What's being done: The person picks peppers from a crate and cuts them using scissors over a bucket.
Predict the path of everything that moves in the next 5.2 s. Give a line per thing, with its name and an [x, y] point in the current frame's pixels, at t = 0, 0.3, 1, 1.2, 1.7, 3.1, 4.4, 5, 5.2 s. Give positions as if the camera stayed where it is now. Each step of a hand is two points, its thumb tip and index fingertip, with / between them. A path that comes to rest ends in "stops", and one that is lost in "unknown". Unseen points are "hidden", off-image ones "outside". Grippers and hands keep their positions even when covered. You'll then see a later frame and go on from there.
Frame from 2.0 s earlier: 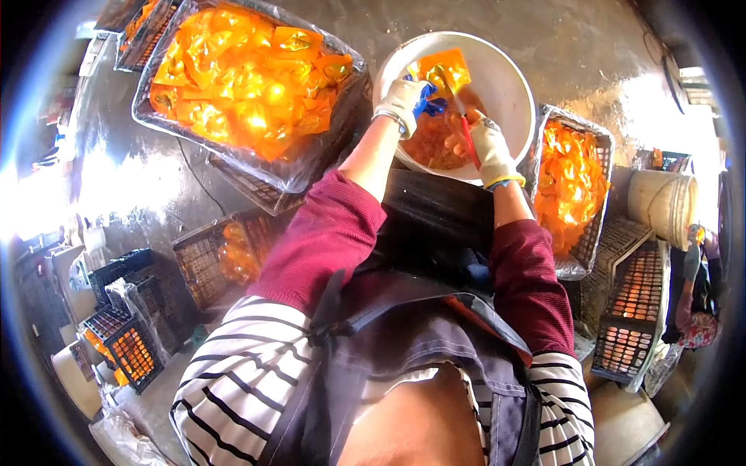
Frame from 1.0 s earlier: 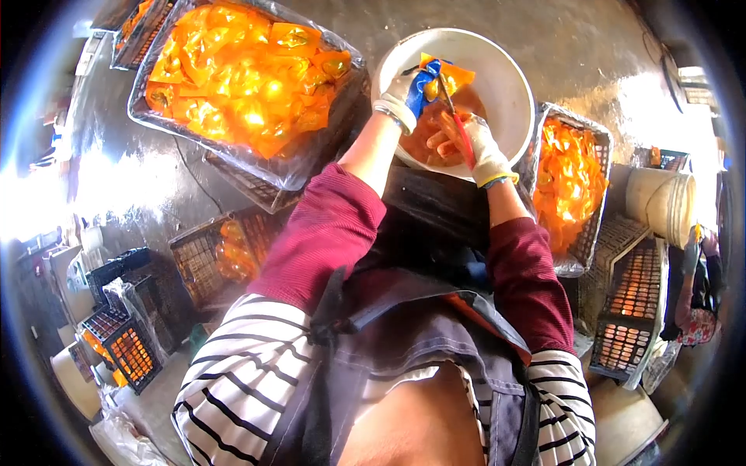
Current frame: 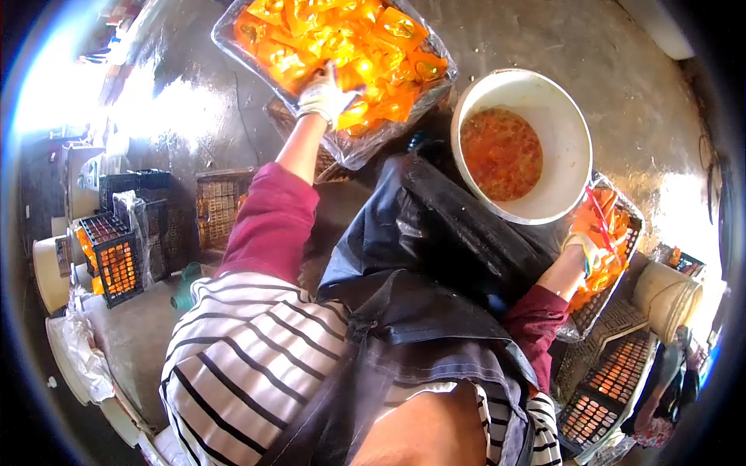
red-handled scissors: [599, 213] [597, 206] [580, 179] [573, 173] [517, 162] [525, 160] [526, 159] [570, 190] [604, 218]
orange plastic pepper packet: hidden [333, 76] [465, 85] [458, 77] [493, 110] [523, 124] [524, 126] [609, 147] hidden
left hand: [364, 89]/[329, 62] [338, 63]/[337, 61] [467, 95]/[460, 75] [467, 85]/[458, 78] [495, 86]/[496, 92] [504, 127]/[501, 130] [519, 119]/[508, 117] [412, 64]/[390, 39] [376, 98]/[385, 68]
right hand: [619, 213]/[612, 204] [619, 197]/[603, 183] [593, 167]/[578, 152] [579, 160]/[565, 149] [504, 161]/[500, 152] [512, 161]/[516, 156] [522, 164]/[526, 160] [585, 164]/[572, 156] [630, 207]/[618, 188]

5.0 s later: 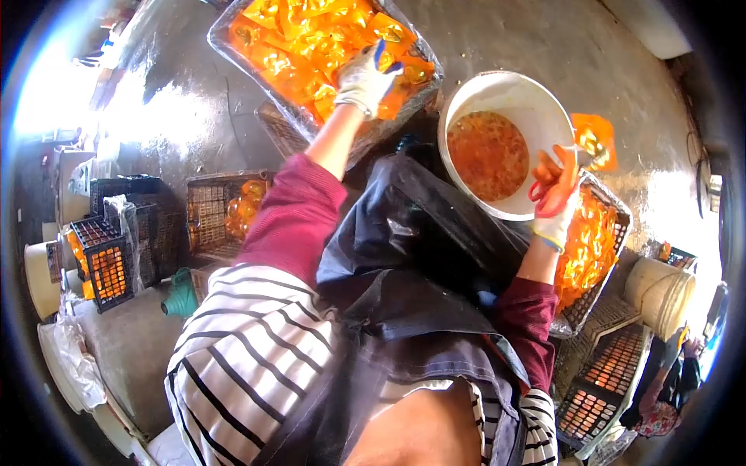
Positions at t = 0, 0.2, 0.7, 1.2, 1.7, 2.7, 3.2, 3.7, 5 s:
red-handled scissors: [556, 184] [591, 210] [586, 196] [562, 179] [511, 159] [515, 159] [514, 158] [516, 159] [584, 201]
orange plastic pepper packet: hidden hidden [385, 65] [442, 77] [503, 111] [512, 114] [513, 127] [514, 122] hidden
left hand: [401, 67]/[380, 43] [366, 101]/[374, 72] [367, 48]/[385, 46] [449, 78]/[453, 82] [501, 81]/[514, 86] [502, 113]/[500, 112] [495, 118]/[494, 121] [508, 107]/[505, 109] [369, 99]/[366, 85]
right hand: [570, 157]/[557, 151] [616, 199]/[603, 181] [608, 186]/[593, 171] [581, 164]/[566, 152] [500, 151]/[495, 147] [506, 157]/[505, 152] [509, 159]/[510, 157] [509, 153]/[505, 152] [599, 190]/[589, 168]

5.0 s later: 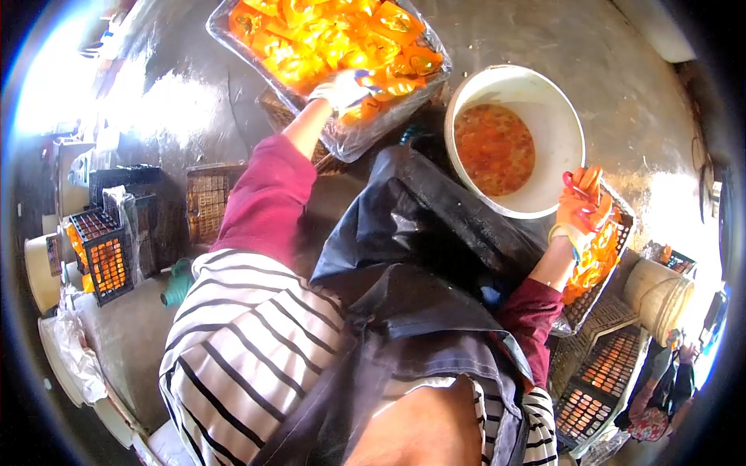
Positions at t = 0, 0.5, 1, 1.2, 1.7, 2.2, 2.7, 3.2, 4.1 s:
red-handled scissors: [591, 203] [554, 163] [550, 154] [533, 166] [517, 156] [526, 152] [519, 151] [519, 157] [527, 152]
orange plastic pepper packet: [390, 86] [503, 97] [522, 123] [487, 80] [506, 100] [526, 112] [514, 119] [511, 110] [523, 109]
left hand: [374, 89]/[371, 75] [503, 88]/[505, 83] [533, 123]/[516, 114] [481, 71]/[474, 77] [504, 78]/[502, 77] [508, 120]/[507, 113] [496, 101]/[491, 102] [500, 86]/[505, 85] [519, 122]/[511, 102]
right hand: [606, 193]/[597, 170] [554, 149]/[537, 142] [554, 160]/[549, 150] [529, 154]/[531, 145] [502, 148]/[503, 144] [519, 145]/[517, 140] [512, 149]/[512, 156] [507, 151]/[506, 150] [526, 150]/[526, 142]

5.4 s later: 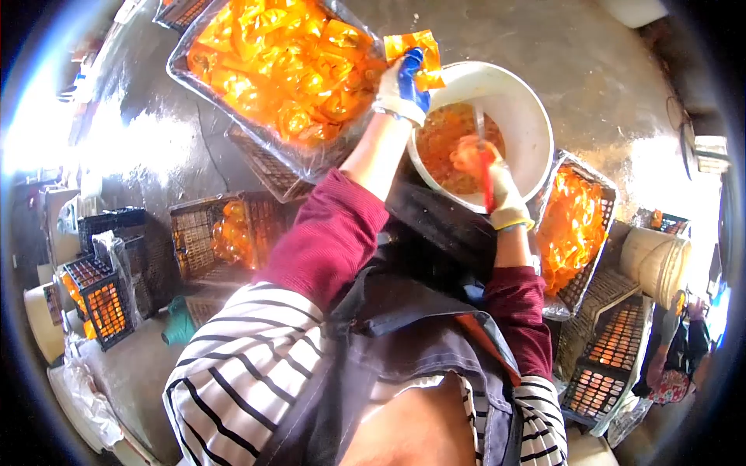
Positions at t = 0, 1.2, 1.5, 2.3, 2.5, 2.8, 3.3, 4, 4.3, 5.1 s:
red-handled scissors: [484, 154] [479, 148] [480, 149] [480, 172] [485, 154] [514, 155] [575, 183] [549, 165] [536, 153] [466, 150]
orange plastic pepper packet: [414, 59] [477, 101] [480, 109] [484, 106] [485, 99] [560, 117] hidden hidden hidden hidden
orange plastic pepper packet: hidden hidden hidden hidden hidden hidden [331, 88] [374, 43] [406, 74] [450, 73]
left hand: [415, 56]/[421, 47] [472, 110]/[470, 104] [471, 120]/[463, 111] [495, 130]/[474, 98] [448, 88]/[421, 53] [327, 95]/[318, 66] [336, 94]/[330, 81] [403, 68]/[390, 44] [415, 69]/[412, 73] [437, 55]/[448, 52]
right hand: [467, 153]/[465, 140] [468, 142]/[467, 136] [473, 143]/[470, 140] [475, 151]/[464, 147] [479, 133]/[459, 132] [540, 139]/[517, 123] [600, 186]/[587, 146] [570, 148]/[550, 130] [539, 140]/[530, 124] [449, 151]/[449, 140]

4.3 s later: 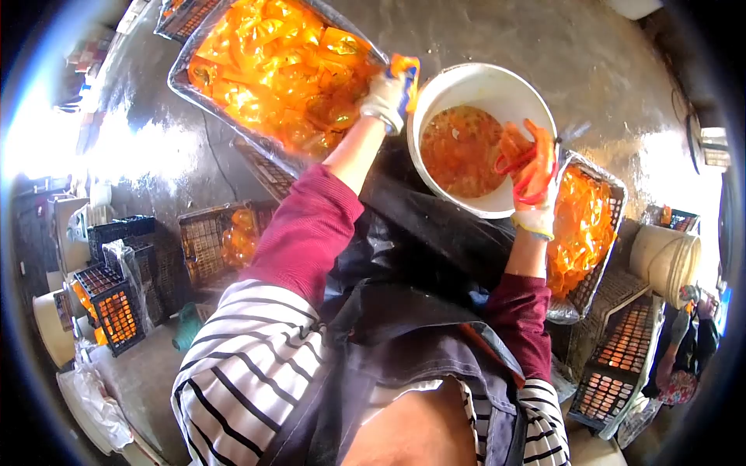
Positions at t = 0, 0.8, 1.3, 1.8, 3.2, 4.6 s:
red-handled scissors: [539, 156] [468, 155] [477, 150] [488, 149] [492, 165] [478, 155]
orange plastic pepper packet: [404, 79] [449, 77] [479, 96] [489, 107] [482, 110] hidden
left hand: [413, 74]/[411, 79] [433, 59]/[445, 55] [471, 83]/[477, 80] [485, 107]/[474, 100] [454, 71]/[462, 67] [450, 73]/[462, 66]
right hand: [541, 143]/[532, 127] [451, 157]/[451, 145] [467, 149]/[460, 140] [477, 145]/[473, 141] [491, 152]/[468, 142] [464, 155]/[460, 149]

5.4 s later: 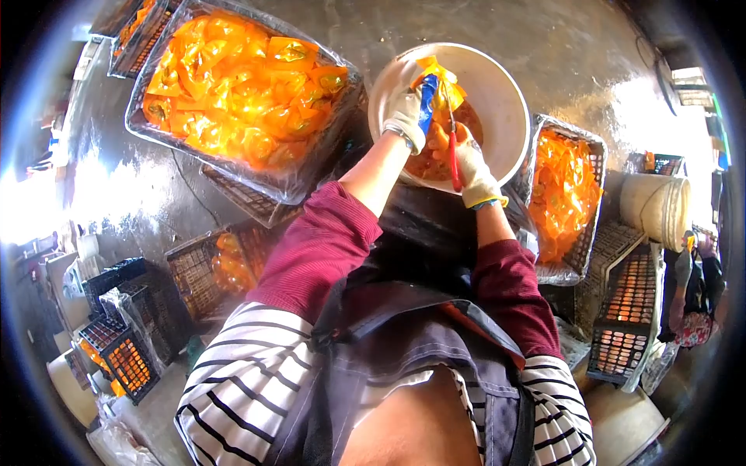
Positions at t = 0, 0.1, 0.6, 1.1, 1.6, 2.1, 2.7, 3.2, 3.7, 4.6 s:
red-handled scissors: [452, 133] [452, 133] [451, 139] [450, 138] [453, 138] [456, 137] [454, 153] [549, 147] [509, 133] [431, 152]
orange plastic pepper packet: [439, 85] [438, 86] [431, 92] [432, 90] [438, 94] [440, 99] [441, 90] [573, 128] [592, 189] [592, 189]
orange plastic pepper packet: hidden hidden hidden hidden hidden hidden hidden hidden [315, 91] [391, 78]
left hand: [422, 81]/[425, 79] [432, 83]/[426, 80] [445, 95]/[430, 77] [437, 93]/[424, 83] [432, 106]/[430, 100] [435, 95]/[433, 89] [444, 103]/[430, 75] [306, 132]/[299, 103] [303, 79]/[320, 73] [378, 63]/[400, 55]
right hand: [438, 131]/[437, 128] [438, 131]/[439, 131] [436, 138]/[435, 137] [433, 136]/[434, 136] [437, 138]/[439, 137] [445, 130]/[433, 134] [444, 132]/[426, 139] [581, 136]/[562, 109] [525, 111]/[497, 96] [413, 156]/[413, 146]

